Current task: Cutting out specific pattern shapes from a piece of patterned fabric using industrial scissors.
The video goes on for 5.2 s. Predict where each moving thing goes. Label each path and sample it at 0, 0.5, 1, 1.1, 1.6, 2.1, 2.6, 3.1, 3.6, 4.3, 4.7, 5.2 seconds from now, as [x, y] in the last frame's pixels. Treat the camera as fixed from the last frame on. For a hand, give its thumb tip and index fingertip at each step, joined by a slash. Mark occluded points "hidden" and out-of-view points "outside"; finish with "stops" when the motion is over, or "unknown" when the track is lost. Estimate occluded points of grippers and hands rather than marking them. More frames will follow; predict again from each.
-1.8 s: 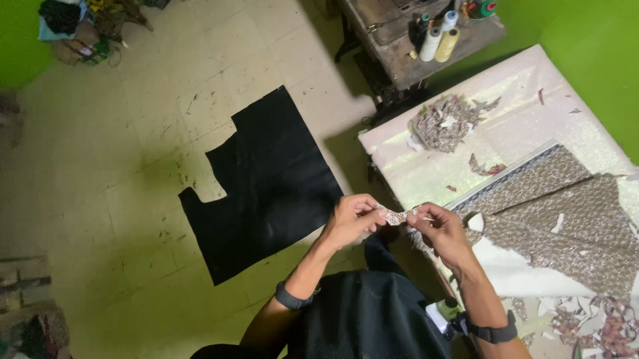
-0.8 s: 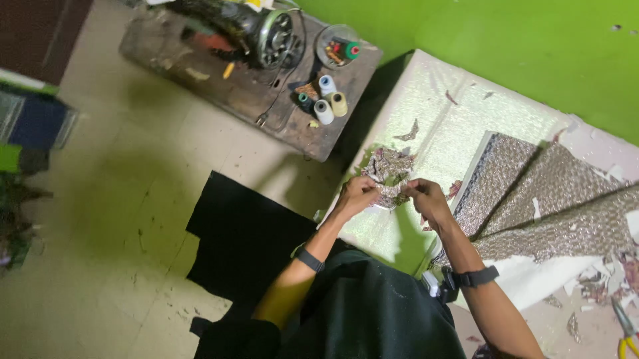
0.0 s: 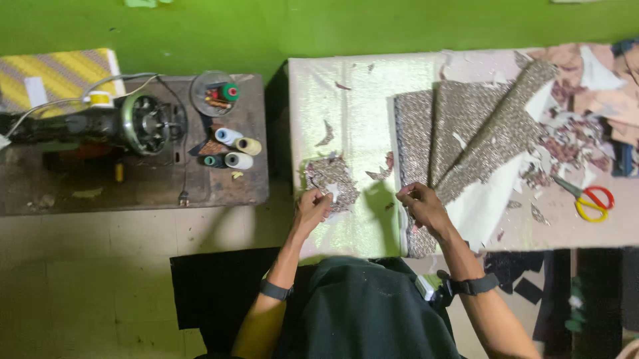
large brown patterned fabric sheet: [469, 150] [469, 150] [473, 151] [471, 150] [450, 146] [502, 146] [498, 145] [547, 172] [584, 33] [557, 139] [577, 137] [574, 126]
small pink pattern template: hidden [489, 279] [544, 292] [546, 289] [554, 255] hidden hidden hidden hidden hidden hidden hidden
left hand: [331, 196]/[326, 206] [412, 222]/[400, 232] [450, 220]/[443, 222] [447, 214]/[440, 221] [423, 192]/[417, 201] [478, 186]/[476, 191] [511, 210]/[505, 217] [557, 239]/[562, 199] outside [491, 163]/[502, 145] [534, 138]/[555, 120] [565, 168]/[555, 168]
right hand: [401, 196]/[401, 195] [487, 247]/[486, 247] [539, 259]/[536, 259] [542, 257]/[539, 257] [549, 223]/[544, 222] [534, 179]/[530, 178] [551, 134]/[549, 145] [581, 165]/outside outside outside [544, 224]/[555, 177] [585, 158]/[579, 159]

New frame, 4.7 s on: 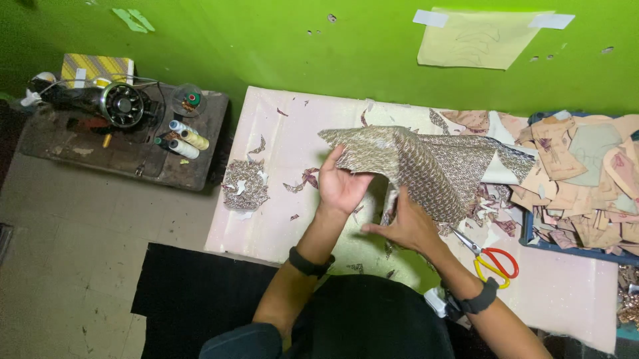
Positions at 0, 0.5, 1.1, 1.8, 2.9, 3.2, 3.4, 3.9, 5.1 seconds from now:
small pink pattern template: hidden hidden hidden hidden [418, 211] [404, 217] [399, 216] stops
left hand: [338, 147]/[359, 137] [380, 184]/[400, 193] [371, 166]/[386, 164] [384, 179]/[382, 179] [393, 196]/[398, 197] [389, 196]/[396, 198] [387, 195]/[395, 198] [384, 192]/[391, 197] [394, 215]/[393, 200]
right hand: [365, 235]/[393, 198] [402, 180]/[404, 182] [400, 235]/[436, 192] [425, 203]/[432, 208] [432, 195]/[417, 193] [414, 210]/[415, 200] [411, 214]/[411, 208] [410, 213]/[415, 206] [409, 212]/[417, 201]

